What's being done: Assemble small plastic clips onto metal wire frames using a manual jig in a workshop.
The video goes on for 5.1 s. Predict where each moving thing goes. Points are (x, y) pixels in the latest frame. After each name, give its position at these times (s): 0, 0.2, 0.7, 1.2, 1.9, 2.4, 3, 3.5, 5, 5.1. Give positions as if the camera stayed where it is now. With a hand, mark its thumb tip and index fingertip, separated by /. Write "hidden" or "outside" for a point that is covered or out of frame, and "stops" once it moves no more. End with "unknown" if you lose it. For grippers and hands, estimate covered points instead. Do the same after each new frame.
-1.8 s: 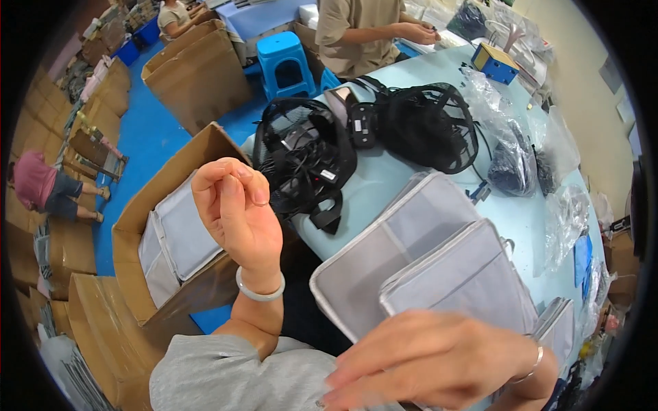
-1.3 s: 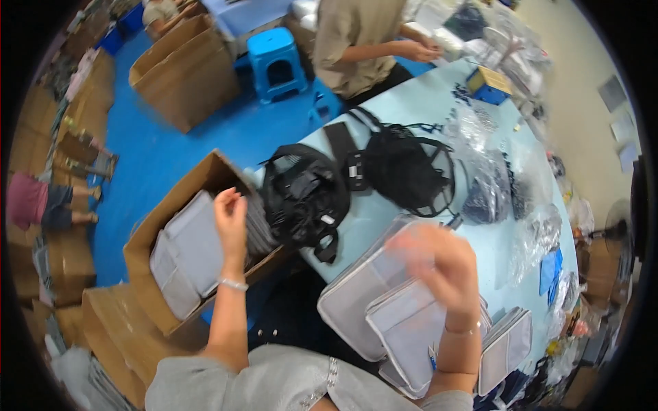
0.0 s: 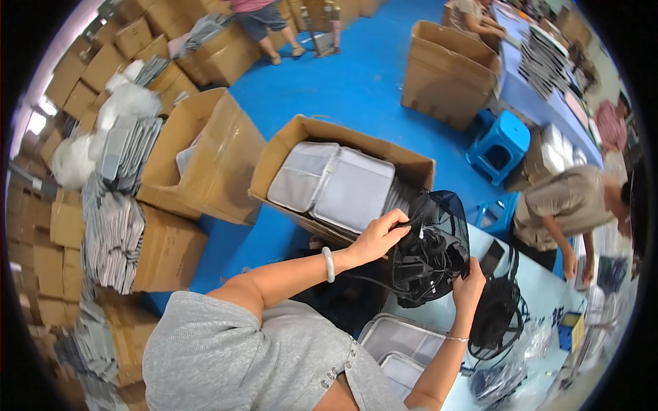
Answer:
black mesh bag of cables: (430, 250) (397, 226) (284, 166) (248, 144) (249, 118) (262, 113) (292, 87) (363, 26) (578, 137) (579, 139)
left hand: (406, 228)/(403, 228) (364, 208)/(362, 209) (255, 157)/(254, 157) (224, 135)/(223, 135) (230, 103)/(231, 104) (246, 96)/(246, 96) (286, 62)/(285, 65) (356, 5)/(357, 1) (587, 121)/(586, 122) (589, 124)/(588, 125)
right hand: (459, 272)/(465, 263) (436, 245)/(440, 234) (320, 181)/(324, 171) (274, 150)/(278, 143) (269, 128)/(273, 122) (277, 127)/(284, 120) (294, 110)/(303, 107) (362, 48)/(376, 44) (575, 155)/(578, 159) (576, 157)/(579, 162)

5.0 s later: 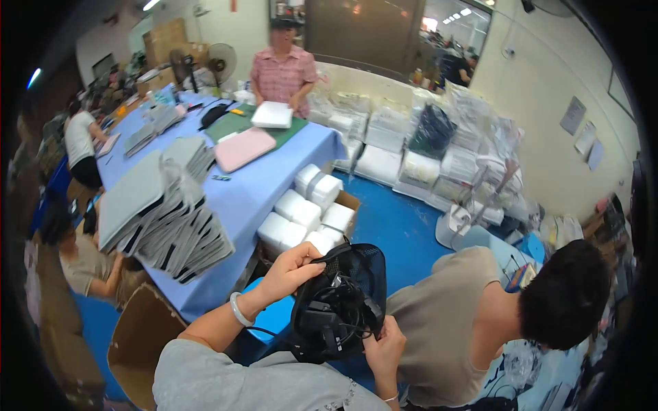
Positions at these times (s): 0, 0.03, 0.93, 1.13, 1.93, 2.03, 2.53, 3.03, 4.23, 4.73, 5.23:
black mesh bag of cables: (339, 302) (342, 297) (394, 239) (417, 237) (440, 185) (447, 187) (489, 204) (508, 230) (532, 293) (535, 292) (539, 295)
left hand: (321, 265)/(320, 264) (327, 258)/(326, 257) (409, 198)/(407, 198) (432, 197)/(429, 198) (447, 159)/(446, 158) (455, 162)/(453, 161) (500, 183)/(499, 183) (525, 220)/(523, 220) (545, 282)/(546, 280) (541, 288)/(545, 286) (548, 286)/(555, 282)
right hand: (366, 328)/(375, 328) (369, 324)/(377, 324) (404, 266)/(412, 269) (420, 258)/(426, 258) (448, 201)/(455, 205) (455, 203)/(461, 207) (491, 216)/(494, 221) (506, 235)/(508, 240) (476, 233)/(474, 238) (448, 234)/(446, 237) (453, 235)/(451, 238)

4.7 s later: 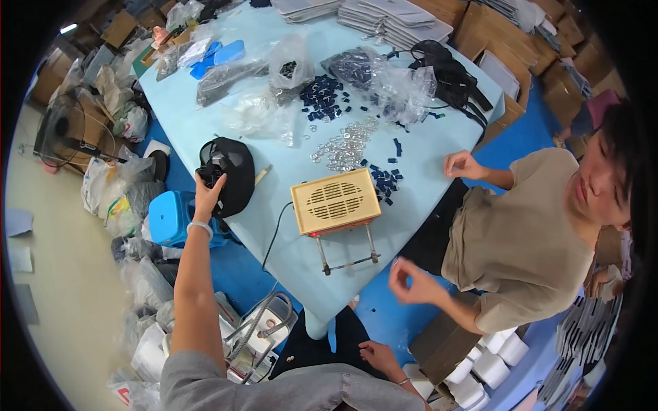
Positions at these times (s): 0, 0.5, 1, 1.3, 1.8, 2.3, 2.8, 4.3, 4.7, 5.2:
navy clip with metal ring: hidden hidden hidden hidden hidden (321, 126) (376, 265) (398, 313) (399, 316) (407, 308)
left hand: (223, 176)/(205, 171) (212, 166)/(189, 160) (260, 173)/(259, 165) (291, 145)/(292, 140) (323, 123)/(320, 120) (314, 122)/(319, 120) (368, 252)/(377, 247) (387, 312)/(401, 298) (387, 317)/(396, 307) (396, 309)/(397, 303)
right hand: (361, 350)/(360, 346) (355, 347)/(356, 343) (385, 347)/(382, 348) (376, 354)/(372, 356) (349, 370)/(352, 370) (358, 334)/(359, 331) (381, 275)/(384, 257) (399, 323)/(404, 315) (396, 323)/(407, 324) (405, 318)/(423, 318)

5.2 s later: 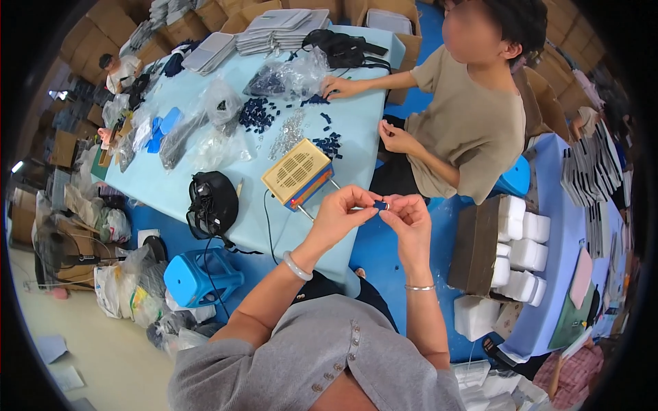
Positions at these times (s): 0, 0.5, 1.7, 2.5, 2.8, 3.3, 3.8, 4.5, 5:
navy clip with metal ring: (380, 204) (387, 197) (395, 245) (374, 234) (369, 231) (353, 215) hidden hidden hidden
handful of navy clips with metal rings: hidden (258, 122) (256, 122) (249, 127) (240, 130) (239, 145) (352, 221) (395, 241) (394, 243)
left hand: (374, 210)/(371, 205) (382, 200)/(378, 194) (269, 128)/(265, 120) (252, 121)/(252, 120) (240, 125)/(243, 123) (247, 138)/(252, 134) (359, 212)/(374, 201) (390, 227)/(403, 220) (392, 226)/(410, 217)
right hand: (384, 213)/(397, 205) (391, 205)/(402, 195) (398, 248)/(402, 240) (375, 238)/(380, 229) (369, 234)/(375, 225) (353, 223)/(359, 212) (374, 237)/(383, 235) (398, 252)/(407, 254) (421, 252)/(421, 256)

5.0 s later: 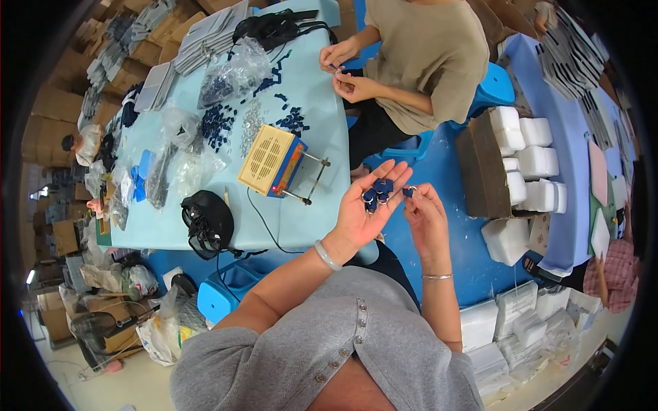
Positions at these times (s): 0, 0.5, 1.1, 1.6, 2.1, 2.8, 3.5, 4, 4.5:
handful of navy clips with metal rings: (376, 193) (377, 193) (377, 192) (380, 197) (380, 198) (382, 199) (378, 201) (375, 203) (362, 207)
left hand: (374, 176)/(391, 160) (376, 178)/(390, 162) (375, 177)/(391, 161) (383, 179)/(402, 165) (385, 182)/(403, 168) (387, 183)/(400, 167) unknown
right hand: (416, 193)/(417, 198) (421, 193)/(421, 196) (426, 191)/(426, 194) (409, 185)/(407, 184) (419, 183)/(413, 190) (398, 200)/(398, 189) (410, 189)/(404, 192) (410, 190)/(403, 192) (403, 191)/(396, 193)

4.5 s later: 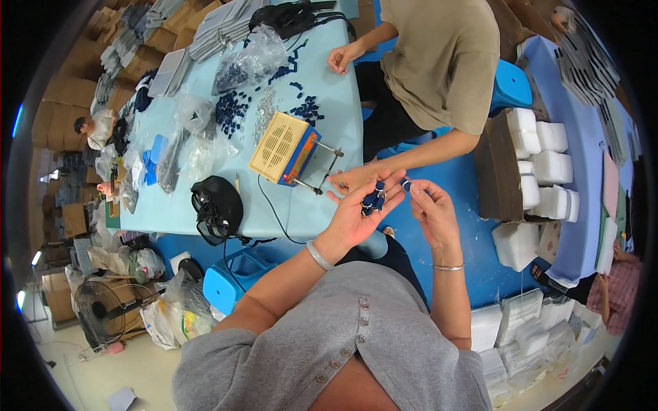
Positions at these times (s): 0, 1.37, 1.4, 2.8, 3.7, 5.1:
handful of navy clips with metal rings: (373, 199) (406, 198) (406, 197) (384, 162) (360, 105) (364, 107)
left hand: (374, 181)/(386, 171) (362, 183)/(373, 177) unknown
right hand: (416, 185)/(409, 187) (434, 176)/(401, 163) (434, 176)/(402, 163) (387, 152)/(382, 145) (367, 102)/(360, 89) (374, 96)/(365, 88)

